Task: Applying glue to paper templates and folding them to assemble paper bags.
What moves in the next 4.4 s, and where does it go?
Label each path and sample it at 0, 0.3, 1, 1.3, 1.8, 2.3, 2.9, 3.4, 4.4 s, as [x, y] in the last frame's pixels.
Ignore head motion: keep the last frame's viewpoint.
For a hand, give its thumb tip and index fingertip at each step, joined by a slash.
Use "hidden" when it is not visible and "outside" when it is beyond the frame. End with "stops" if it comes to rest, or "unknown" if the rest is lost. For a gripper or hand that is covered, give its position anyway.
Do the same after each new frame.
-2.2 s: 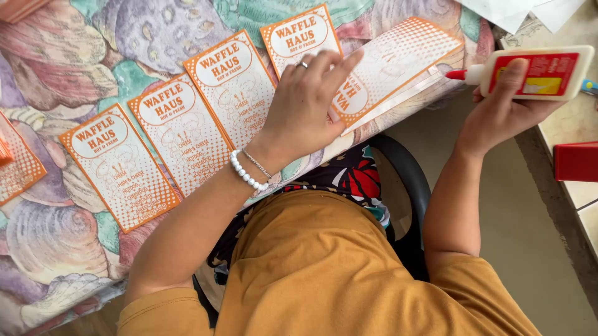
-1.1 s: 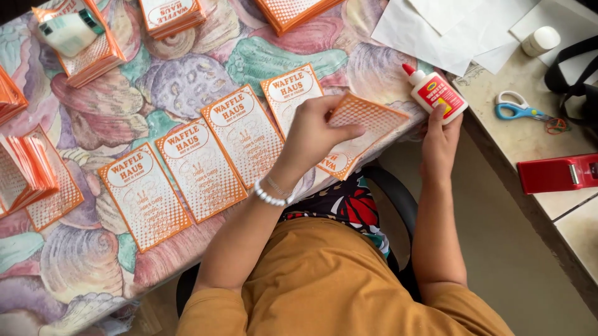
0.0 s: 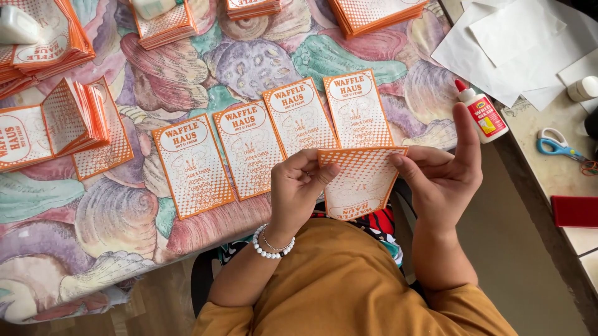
orange and white Waffle Haus paper bag: [361, 180] [360, 179] [355, 178] [351, 177] [358, 189] [363, 188] [340, 180] [327, 175] [357, 170]
left hand: [338, 168]/[335, 162] [337, 169]/[331, 163] [340, 184]/[333, 163] [336, 162]/[333, 160] [344, 179]/[341, 173] [334, 181]/[331, 178] [318, 179]/[318, 179] [268, 172]/[247, 145] [300, 153]/[299, 150]
right hand: [394, 158]/[461, 112] [395, 154]/[462, 108] [390, 152]/[456, 104] [389, 157]/[455, 107] [404, 173]/[466, 99] [433, 158]/[511, 96] [375, 153]/[449, 125] [361, 173]/[411, 99] [405, 145]/[468, 97]

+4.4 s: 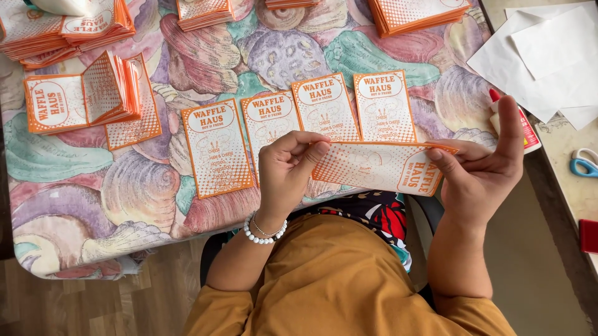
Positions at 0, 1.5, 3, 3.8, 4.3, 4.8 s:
orange and white Waffle Haus paper bag: [381, 168] [357, 168] [454, 110] [448, 97] [454, 96] [454, 96]
orange and white Waffle Haus paper bag: [385, 112] [385, 112] [385, 112] [388, 108] [394, 106] [352, 118]
left hand: [326, 145]/[326, 143] [322, 151]/[320, 150] [369, 165]/[373, 166] [397, 143]/[394, 144] [382, 148]/[391, 109] [357, 164]/[355, 158]
right hand: [433, 149]/[506, 106] [412, 145]/[425, 145] [472, 130]/[508, 89] [432, 144]/[449, 108] [417, 145]/[466, 115] [406, 148]/[444, 119]

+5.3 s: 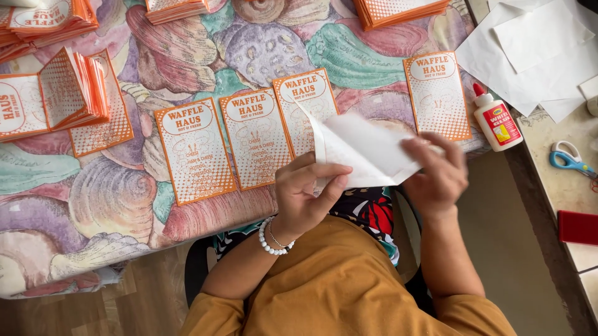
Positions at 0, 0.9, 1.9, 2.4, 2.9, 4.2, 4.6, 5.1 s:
white glue bottle with red tip: [497, 122] [497, 122] [565, 139] [474, 152] [404, 162] [406, 162] [416, 158] [430, 155]
orange and white Waffle Haus paper bag: [360, 149] [395, 110] [404, 106] [407, 112] [397, 115] [390, 114] stops
left hand: [343, 177]/[347, 172] [360, 156]/[369, 148] [395, 146]/[414, 131] [344, 180]/[361, 169] [350, 188]/[367, 168] stops
right hand: [406, 149]/[406, 142] [498, 129]/[522, 107] [596, 155]/[575, 148] unknown

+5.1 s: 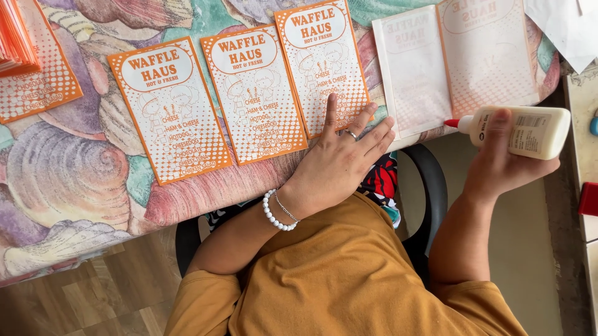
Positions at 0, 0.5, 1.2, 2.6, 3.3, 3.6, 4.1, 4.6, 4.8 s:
white glue bottle with red tip: [516, 131] [519, 131] [519, 135] [473, 145] [471, 161] [455, 154] [490, 143] [556, 190] [586, 206]
orange and white Waffle Haus paper bag: [452, 63] [448, 66] [448, 66] [436, 71] [415, 75] [413, 75] [414, 68] [545, 71] [568, 45]
left hand: [372, 159]/[394, 133] [371, 159]/[394, 132] [371, 157]/[392, 133] [370, 161]/[394, 133] [371, 159]/[394, 132] [369, 154]/[395, 130] [418, 117]/[428, 78] [498, 24]/[530, 29] [510, 5]/[529, 10]
right hand: [503, 115]/[533, 140] [508, 116]/[536, 140] [508, 119]/[533, 139] [458, 135]/[500, 157] [450, 147]/[502, 174] [436, 143]/[483, 163] [479, 131]/[518, 146] [560, 182]/[589, 184] [596, 198]/outside

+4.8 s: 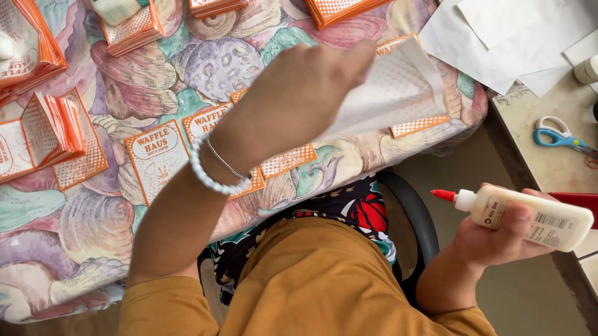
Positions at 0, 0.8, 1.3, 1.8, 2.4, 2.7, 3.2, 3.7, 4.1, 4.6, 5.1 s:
white glue bottle with red tip: [526, 217] [484, 193] [450, 177] [351, 192] [363, 180] [355, 186] [372, 178] [392, 169] [409, 163] [422, 154] [429, 153]
orange and white Waffle Haus paper bag: [388, 93] [312, 132] [300, 131] [304, 133] [304, 124] stops
left hand: [340, 76]/[349, 78] [302, 80]/[296, 79] [297, 179]/[295, 165] [300, 190]/[296, 166] [298, 178]/[296, 161] stops
right hand: [526, 207]/[562, 206] [483, 181]/[510, 185] [435, 181]/[474, 168] [339, 191]/[376, 189] [351, 177]/[383, 178] [347, 182]/[376, 184] [362, 171]/[392, 175] [383, 162]/[414, 166] [401, 155]/[433, 163] [411, 146]/[443, 152] [417, 145]/[452, 150]

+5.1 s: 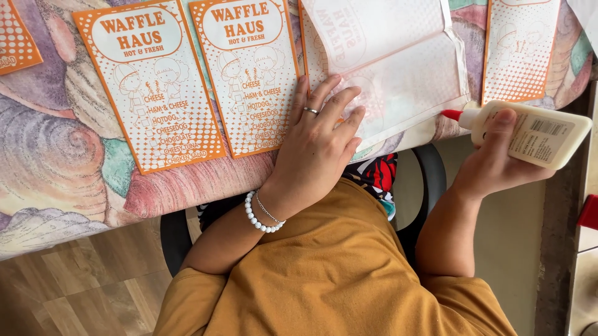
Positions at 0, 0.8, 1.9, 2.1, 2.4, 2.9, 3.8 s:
white glue bottle with red tip: [528, 133] [541, 129] [580, 135] outside outside outside outside
orange and white Waffle Haus paper bag: [390, 54] [387, 53] [400, 53] [409, 57] [417, 48] [477, 89] [419, 149]
left hand: [357, 135]/[361, 111] [358, 136]/[362, 110] [364, 131]/[372, 111] [368, 86]/[355, 39] [340, 56]/outside [373, 118]/[437, 88] [378, 188]/[396, 177]
right hand: [507, 116]/[557, 135] [521, 111]/[571, 128] [582, 120]/outside outside outside outside/[577, 112] [449, 172]/[516, 126]

